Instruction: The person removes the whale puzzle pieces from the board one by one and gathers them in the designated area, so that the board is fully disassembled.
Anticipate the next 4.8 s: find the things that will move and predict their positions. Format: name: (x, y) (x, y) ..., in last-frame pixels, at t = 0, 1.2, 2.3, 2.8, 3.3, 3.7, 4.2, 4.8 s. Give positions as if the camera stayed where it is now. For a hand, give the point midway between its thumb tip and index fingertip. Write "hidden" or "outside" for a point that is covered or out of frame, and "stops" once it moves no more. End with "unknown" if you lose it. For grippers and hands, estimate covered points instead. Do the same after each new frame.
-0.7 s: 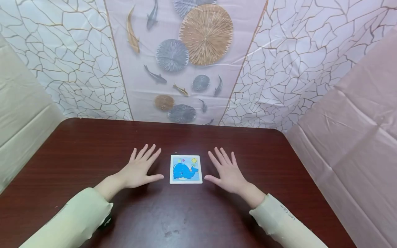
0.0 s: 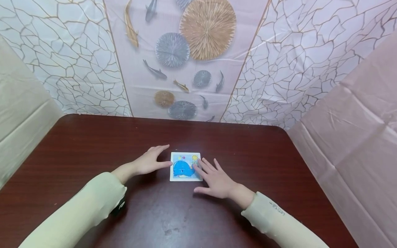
left hand: (175, 154) (182, 157) (181, 154) (179, 158) (179, 160) (179, 161) (177, 158) (181, 153)

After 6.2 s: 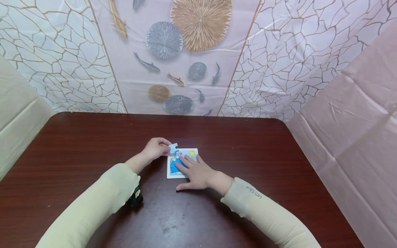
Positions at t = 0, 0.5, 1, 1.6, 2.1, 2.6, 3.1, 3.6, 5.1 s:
pale blue corner puzzle piece: (173, 148) (160, 146) (148, 145) (133, 145) (126, 150) stops
left hand: (175, 147) (163, 143) (152, 142) (137, 141) (130, 145) (131, 145) (151, 139) (177, 146) (184, 150)

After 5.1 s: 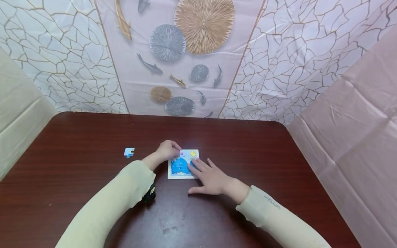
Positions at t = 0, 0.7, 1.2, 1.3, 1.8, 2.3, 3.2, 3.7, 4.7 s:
puzzle piece with pink spot: (184, 154) (184, 154) (175, 145) (171, 144) (158, 142) (148, 148) (143, 151) stops
left hand: (185, 151) (186, 151) (175, 144) (172, 142) (158, 140) (148, 145) (143, 146) (151, 141) (188, 149)

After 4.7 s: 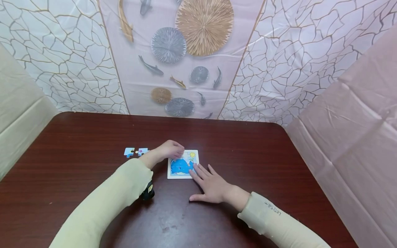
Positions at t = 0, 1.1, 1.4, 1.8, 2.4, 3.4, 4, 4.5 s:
puzzle piece with yellow sun: (192, 155) (194, 153) (194, 153) (188, 148) (177, 146) (160, 148) (159, 150) (156, 149)
left hand: (188, 149) (196, 150) (196, 151) (189, 147) (178, 144) (162, 146) (160, 147) (157, 143)

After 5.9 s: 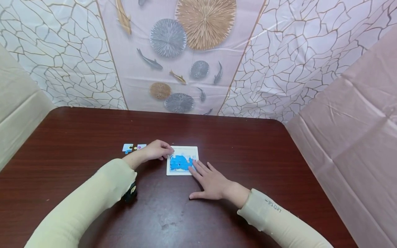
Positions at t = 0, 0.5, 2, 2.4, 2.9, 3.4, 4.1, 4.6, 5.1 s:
blue whale-head puzzle piece: (174, 161) (174, 161) (175, 159) (174, 158) (177, 159) (176, 159) (166, 154) (150, 153) (136, 157)
left hand: (178, 152) (179, 155) (179, 155) (178, 155) (180, 155) (179, 155) (170, 150) (153, 150) (140, 153)

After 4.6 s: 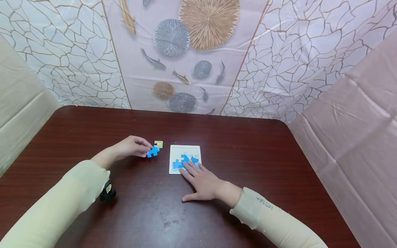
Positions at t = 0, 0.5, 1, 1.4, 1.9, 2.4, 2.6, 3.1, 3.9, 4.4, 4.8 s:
blue whale-head puzzle piece: (153, 152) (139, 156) (129, 157) stops
left hand: (156, 149) (143, 152) (133, 153) (132, 153) (139, 142) (166, 146) (174, 148) (185, 150) (189, 150) stops

